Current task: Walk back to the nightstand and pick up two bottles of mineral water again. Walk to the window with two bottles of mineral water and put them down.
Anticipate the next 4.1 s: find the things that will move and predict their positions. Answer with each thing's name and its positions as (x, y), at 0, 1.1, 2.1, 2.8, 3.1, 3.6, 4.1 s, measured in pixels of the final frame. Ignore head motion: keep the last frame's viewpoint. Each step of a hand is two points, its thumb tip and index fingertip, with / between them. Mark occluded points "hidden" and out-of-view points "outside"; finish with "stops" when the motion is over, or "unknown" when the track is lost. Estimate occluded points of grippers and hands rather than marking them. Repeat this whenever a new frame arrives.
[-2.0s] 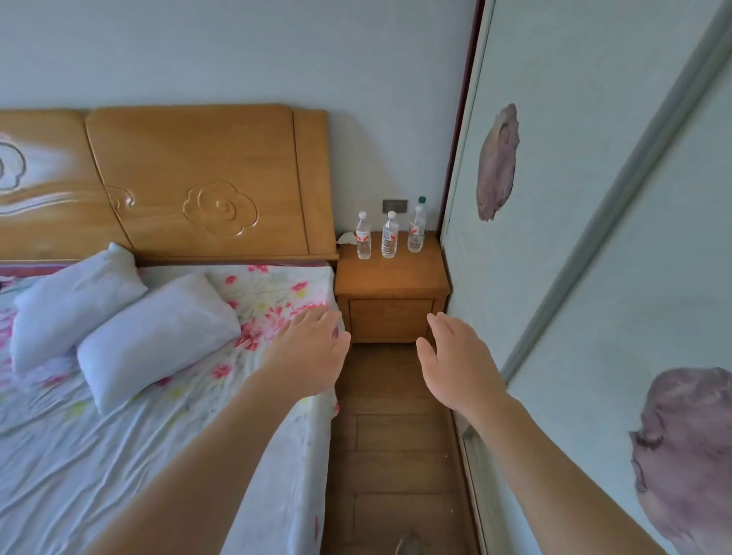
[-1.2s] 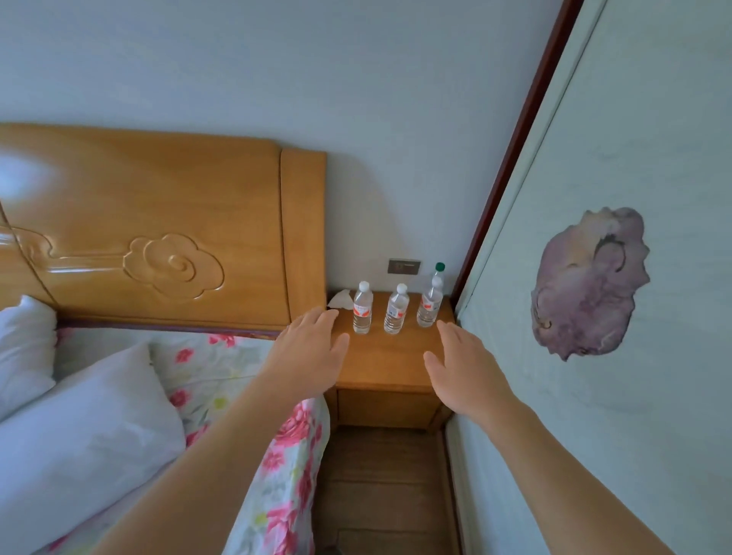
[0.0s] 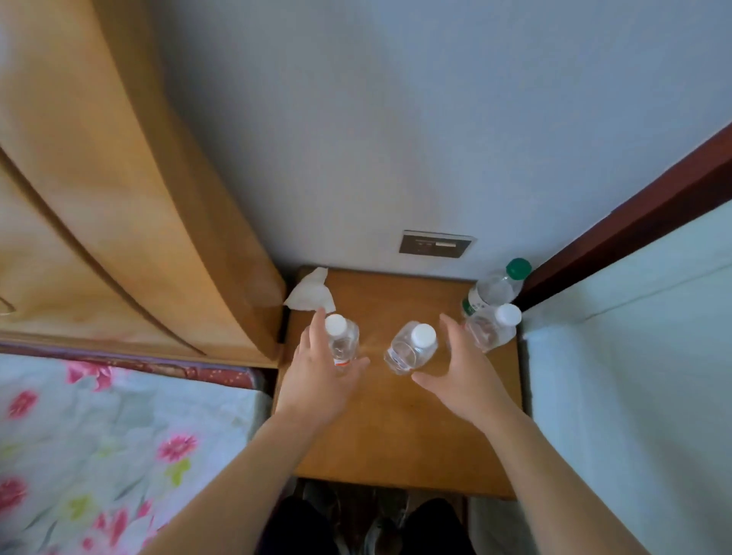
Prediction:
clear water bottle with white cap: (341, 340) (297, 328) outside hidden hidden hidden hidden
clear water bottle with white cap: (409, 348) (394, 348) (3, 440) hidden hidden hidden hidden
left hand: (367, 353)/(321, 305) (320, 335)/(287, 299) unknown
right hand: (411, 374)/(441, 311) (387, 374)/(389, 306) outside unknown

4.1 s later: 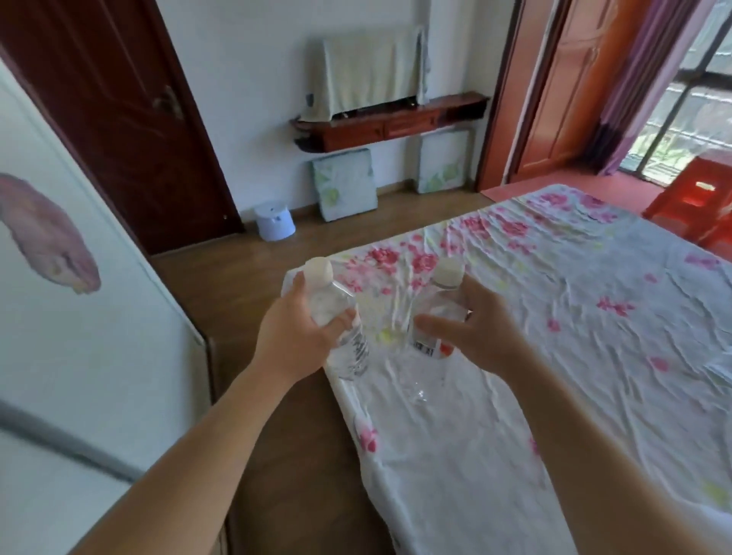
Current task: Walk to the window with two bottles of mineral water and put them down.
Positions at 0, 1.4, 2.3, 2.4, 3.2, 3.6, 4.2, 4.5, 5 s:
clear water bottle with white cap: (336, 320) (158, 182) (184, 131) (184, 123) (216, 96) (272, 92) (325, 82) (352, 71) (399, 70)
clear water bottle with white cap: (435, 324) (209, 172) (216, 132) (217, 127) (237, 96) (287, 93) (337, 81) (361, 75) (410, 77)
left hand: (357, 305)/(323, 279) (164, 168)/(145, 164) (190, 123)/(180, 118) (189, 116)/(180, 114) (220, 89)/(218, 87) (276, 89)/(275, 84) (329, 80)/(329, 75) (355, 69)/(357, 65) (403, 68)/(406, 66)
right hand: (417, 320)/(429, 285) (201, 173)/(200, 157) (214, 134)/(213, 123) (214, 128)/(212, 118) (234, 96)/(239, 86) (286, 94)/(290, 86) (334, 81)/(342, 75) (360, 76)/(367, 68) (408, 77)/(415, 72)

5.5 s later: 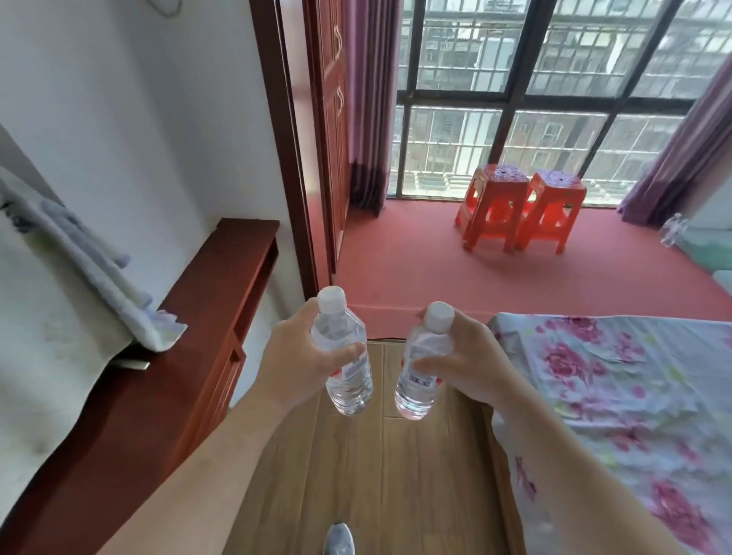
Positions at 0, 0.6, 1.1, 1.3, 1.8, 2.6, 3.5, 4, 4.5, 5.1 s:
clear water bottle with white cap: (342, 352) (420, 174) (431, 121) (432, 106) (485, 94) (578, 75) (692, 66) (719, 60) outside outside
clear water bottle with white cap: (424, 362) (463, 192) (464, 132) (460, 117) (507, 102) (597, 85) (711, 78) outside outside outside
left hand: (365, 344)/(343, 311) (430, 198)/(419, 183) (436, 148)/(429, 138) (438, 132)/(435, 122) (488, 126)/(489, 115) (580, 105)/(579, 103) (687, 99)/(690, 91) (716, 92)/(721, 86) outside outside
right hand: (420, 366)/(418, 327) (458, 219)/(464, 197) (461, 159)/(468, 142) (459, 144)/(466, 132) (506, 130)/(517, 124) (595, 116)/(605, 109) (702, 105)/(711, 108) (728, 97)/outside outside outside

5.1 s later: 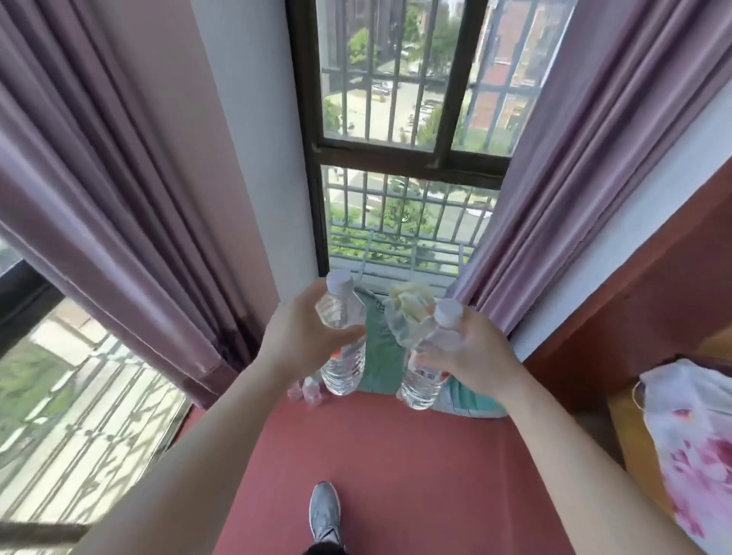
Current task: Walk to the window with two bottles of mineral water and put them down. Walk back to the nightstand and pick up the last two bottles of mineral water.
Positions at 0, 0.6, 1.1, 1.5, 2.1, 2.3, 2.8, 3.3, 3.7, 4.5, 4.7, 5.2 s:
clear water bottle with white cap: (342, 334) (353, 263) (340, 343) (336, 375) (334, 389) stops
clear water bottle with white cap: (431, 356) (398, 281) (371, 343) (358, 378) (350, 387) stops
left hand: (366, 327)/(346, 292) (364, 268)/(353, 249) (347, 346)/(337, 338) (342, 379)/(335, 370) (340, 394)/(338, 386) (340, 393)/(338, 388) (342, 393)/(333, 379) (336, 352)/(327, 337) (326, 299)/(319, 281) (360, 194)/(353, 189) (373, 190)/(364, 182) (402, 188)/(401, 174)
right hand: (411, 357)/(415, 317) (389, 290)/(393, 272) (367, 349)/(369, 337) (353, 382)/(355, 369) (346, 394)/(347, 378) (346, 393)/(347, 378) (345, 391)/(350, 374) (352, 357)/(357, 339) (354, 299)/(360, 283) (414, 198)/(416, 194) (433, 192)/(438, 185) (468, 204)/(483, 193)

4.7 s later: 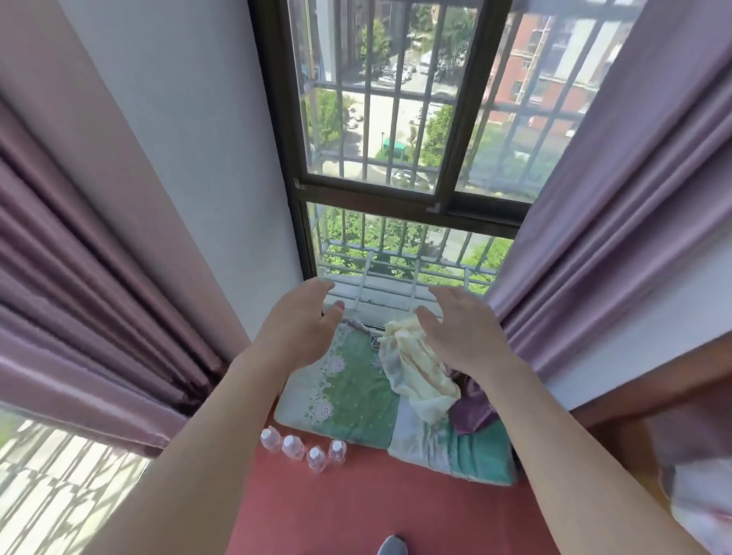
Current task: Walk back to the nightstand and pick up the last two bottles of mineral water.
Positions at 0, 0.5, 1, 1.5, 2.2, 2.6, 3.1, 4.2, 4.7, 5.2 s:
left hand: (340, 299)/(332, 279) (379, 301)/(381, 272) (462, 401)/(483, 365) outside unknown
right hand: (421, 304)/(430, 284) (468, 330)/(489, 304) (572, 517)/(621, 502) outside unknown

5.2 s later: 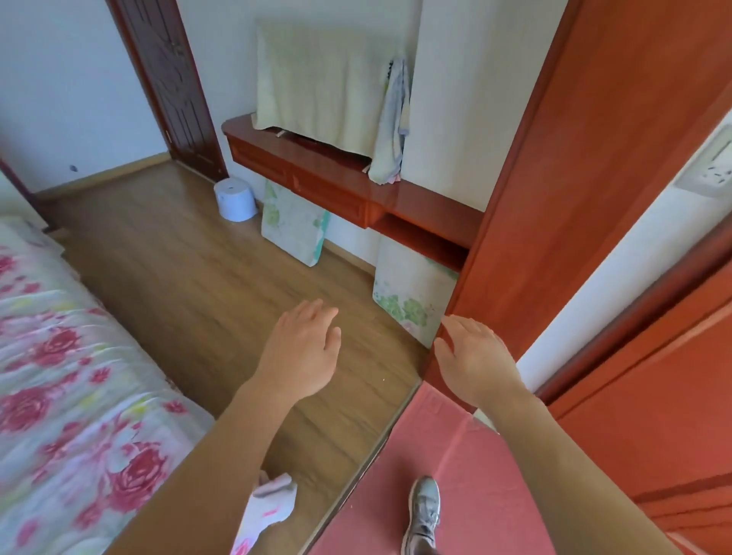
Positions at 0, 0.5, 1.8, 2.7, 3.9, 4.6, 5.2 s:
left hand: (336, 325)/(336, 303) (312, 226)/(304, 229) (151, 156)/(151, 163) (46, 109)/(49, 118) outside outside outside
right hand: (445, 339)/(442, 338) (382, 220)/(378, 217) (199, 146)/(198, 149) (94, 98)/(94, 100) outside outside outside

